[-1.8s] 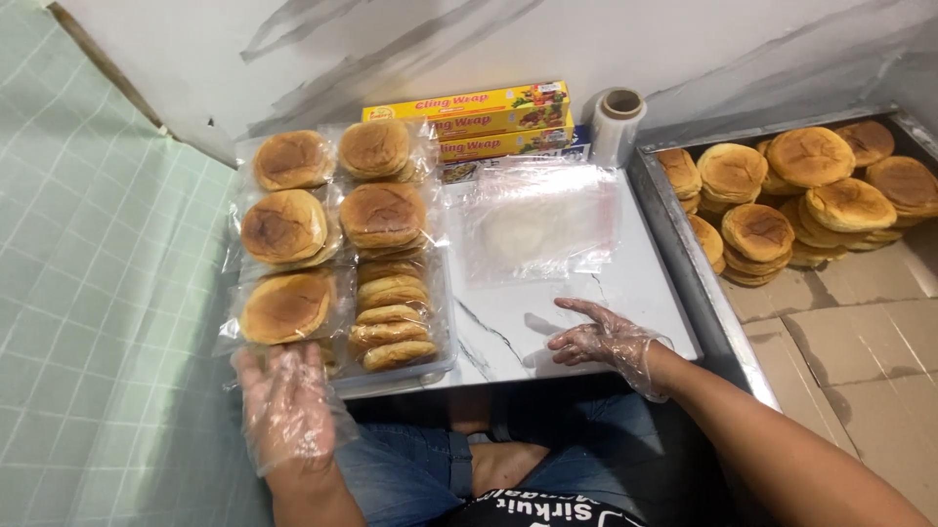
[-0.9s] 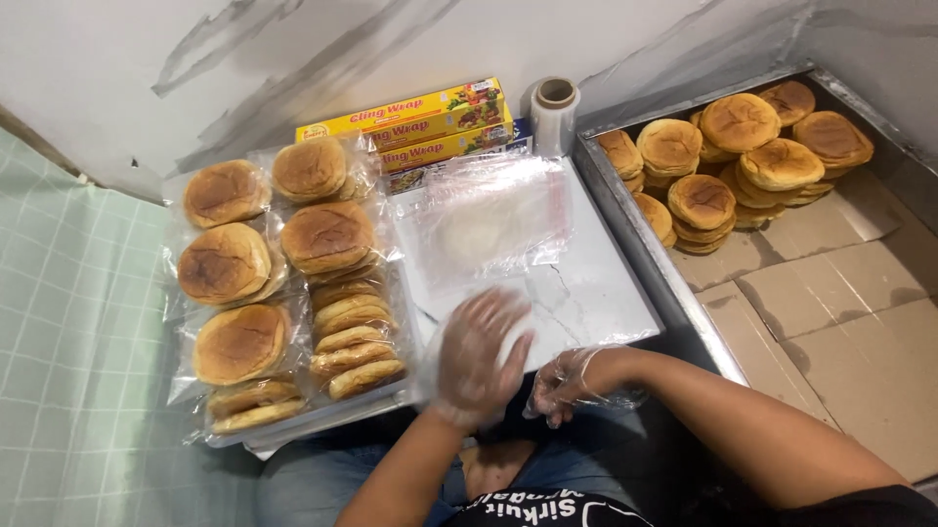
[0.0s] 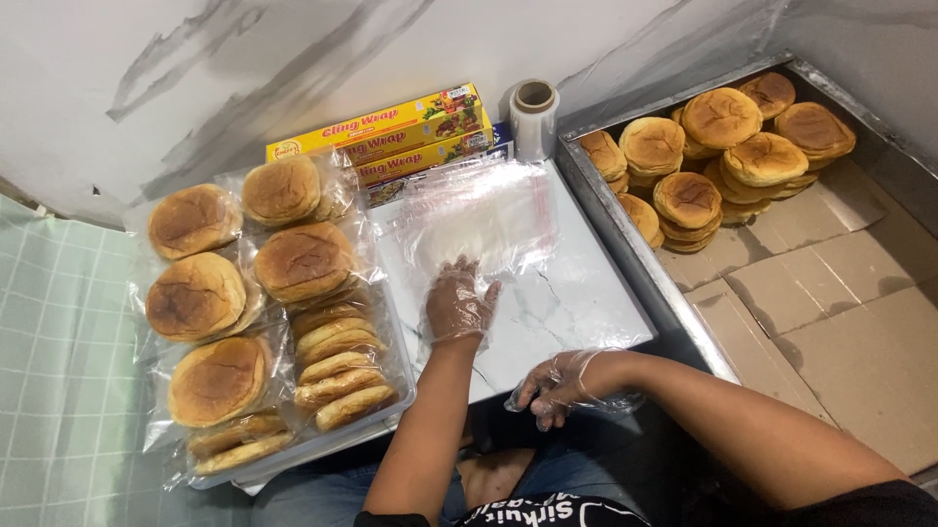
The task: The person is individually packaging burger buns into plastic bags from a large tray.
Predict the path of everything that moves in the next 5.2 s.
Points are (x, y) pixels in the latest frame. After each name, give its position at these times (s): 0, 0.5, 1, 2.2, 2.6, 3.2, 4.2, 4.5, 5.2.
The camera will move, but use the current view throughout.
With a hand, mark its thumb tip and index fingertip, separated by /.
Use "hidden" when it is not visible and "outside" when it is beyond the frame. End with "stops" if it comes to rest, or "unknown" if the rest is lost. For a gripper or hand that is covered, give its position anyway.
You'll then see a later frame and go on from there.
clear plastic bag: (481, 222) (481, 222) (481, 222) (481, 222) (480, 222) (473, 233) (543, 304) (549, 309) (549, 340)
left hand: (499, 282)/(474, 265) (476, 273)/(473, 267) (476, 263)/(469, 273) (489, 270)/(471, 262) (467, 261)/(467, 257) (463, 256)/(463, 258) (504, 273)/(497, 245) (516, 276)/(509, 267) (542, 305)/(538, 299)
right hand: (532, 410)/(524, 408) (530, 408)/(524, 404) (525, 373)/(520, 370) (527, 369)/(518, 365) (529, 367)/(521, 362) (544, 308)/(532, 301) (573, 305)/(560, 262) (571, 296)/(565, 260) (565, 314)/(555, 288)

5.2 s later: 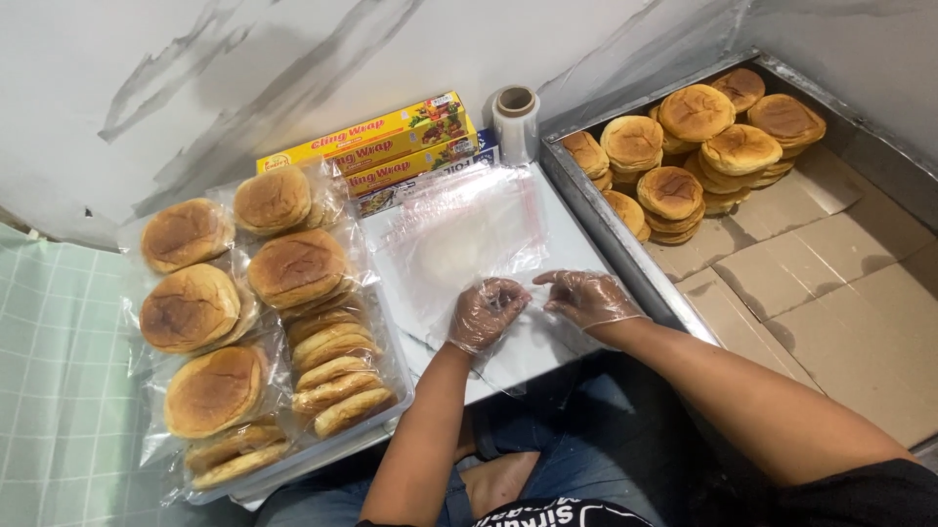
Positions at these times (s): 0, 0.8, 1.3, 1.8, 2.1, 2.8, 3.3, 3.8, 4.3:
clear plastic bag: (533, 334) (530, 332) (523, 311) (550, 296) (545, 301) (537, 304) (535, 300) (533, 299) (526, 302)
left hand: (526, 300)/(521, 294) (522, 292)/(516, 287) (502, 271)/(477, 255) (550, 320)/(535, 259) (541, 311)/(536, 262) (547, 326)/(534, 260) (530, 306)/(528, 264) (531, 313)/(538, 269) (545, 319)/(542, 278)
right hand: (548, 307)/(537, 283) (545, 318)/(540, 285) (555, 287)/(544, 271) (568, 259)/(549, 231) (566, 337)/(517, 260) (558, 322)/(531, 260) (561, 301)/(537, 250) (540, 308)/(521, 282) (541, 322)/(525, 289)

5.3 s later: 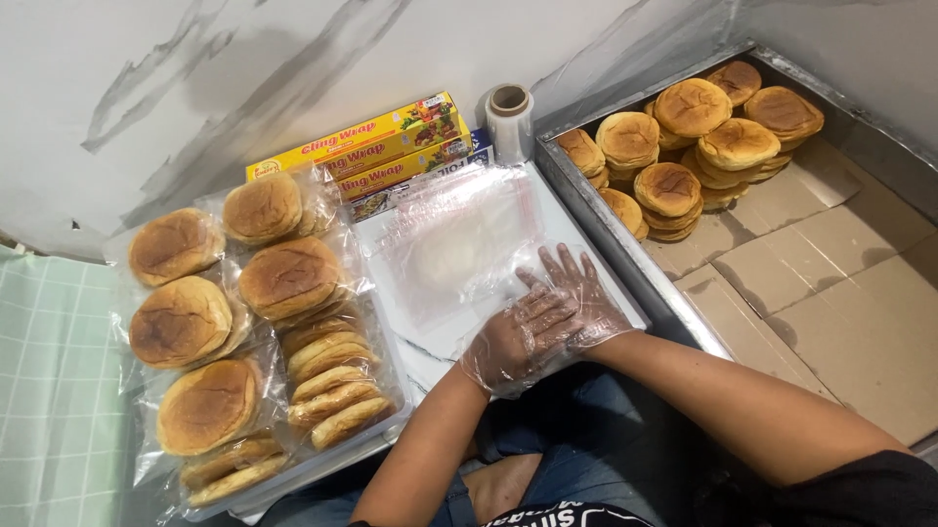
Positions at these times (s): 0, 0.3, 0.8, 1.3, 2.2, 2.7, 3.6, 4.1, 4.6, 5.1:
clear plastic bag: (539, 305) (544, 304) (520, 297) (480, 283) (479, 276) (478, 280) (468, 290) (495, 284) (510, 274) (505, 276)
golden burger bun: (737, 142) (737, 142) (737, 142) (737, 142) (733, 143) (779, 130) (526, 301) (511, 271) (507, 260) (505, 260)
left hand: (561, 354)/(582, 323) (575, 353)/(587, 330) (541, 323)/(547, 297) (467, 298)/(454, 263) (477, 286)/(470, 256) (476, 285)/(470, 254) (477, 290)/(475, 256) (507, 298)/(510, 266) (533, 317)/(543, 286) (484, 314)/(474, 289)
right hand: (530, 323)/(520, 272) (532, 333)/(516, 277) (538, 333)/(512, 316) (661, 212)/(667, 168) (729, 145)/(729, 139) (780, 139)/(798, 132) (550, 295)/(542, 285) (527, 285)/(528, 264) (527, 280)/(540, 254) (519, 263)/(527, 218)

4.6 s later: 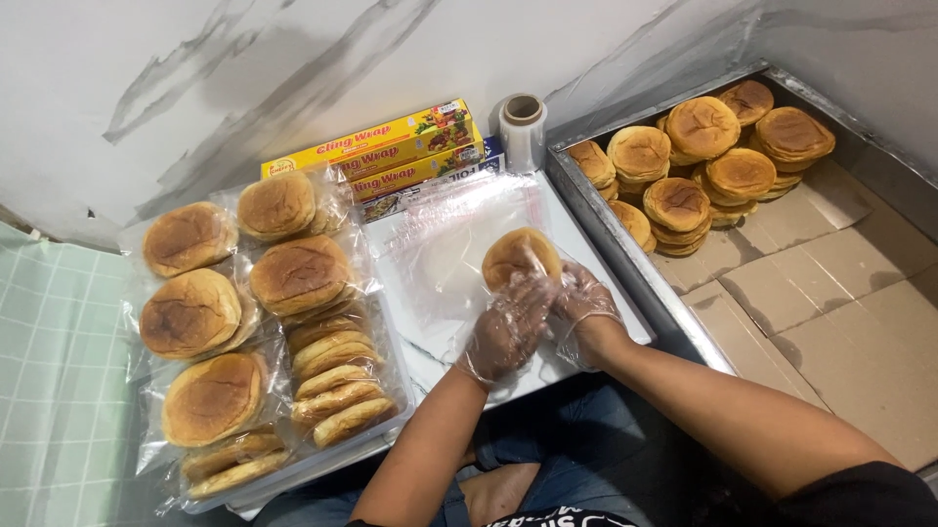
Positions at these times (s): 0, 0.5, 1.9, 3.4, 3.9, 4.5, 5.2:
clear plastic bag: (523, 278) (519, 279) (483, 282) (520, 284) (523, 274) (521, 280) (518, 302)
golden burger bun: (522, 263) (521, 263) (478, 273) (520, 291) (523, 275) (523, 292) (518, 305)
left hand: (545, 322)/(557, 291) (497, 317)/(488, 291) (480, 268)/(466, 266) (463, 270)/(468, 272) (496, 276)/(482, 273) (474, 276)/(478, 287) (474, 291)/(457, 268)
right hand: (540, 285)/(552, 259) (533, 267)/(542, 223) (579, 264)/(571, 240) (573, 251)/(567, 251) (573, 249)/(568, 250) (565, 261)/(565, 263) (564, 291)/(544, 293)

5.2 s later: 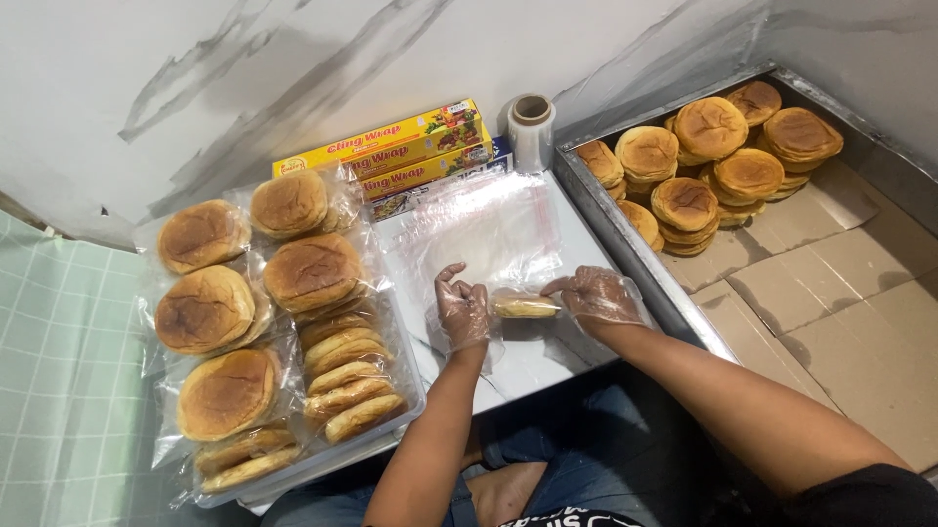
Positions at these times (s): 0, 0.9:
clear plastic bag: (523, 302) (540, 275)
golden burger bun: (523, 305) (542, 275)
left hand: (480, 291)/(463, 267) (511, 281)/(451, 248)
right hand: (569, 291)/(550, 293) (542, 283)/(552, 255)

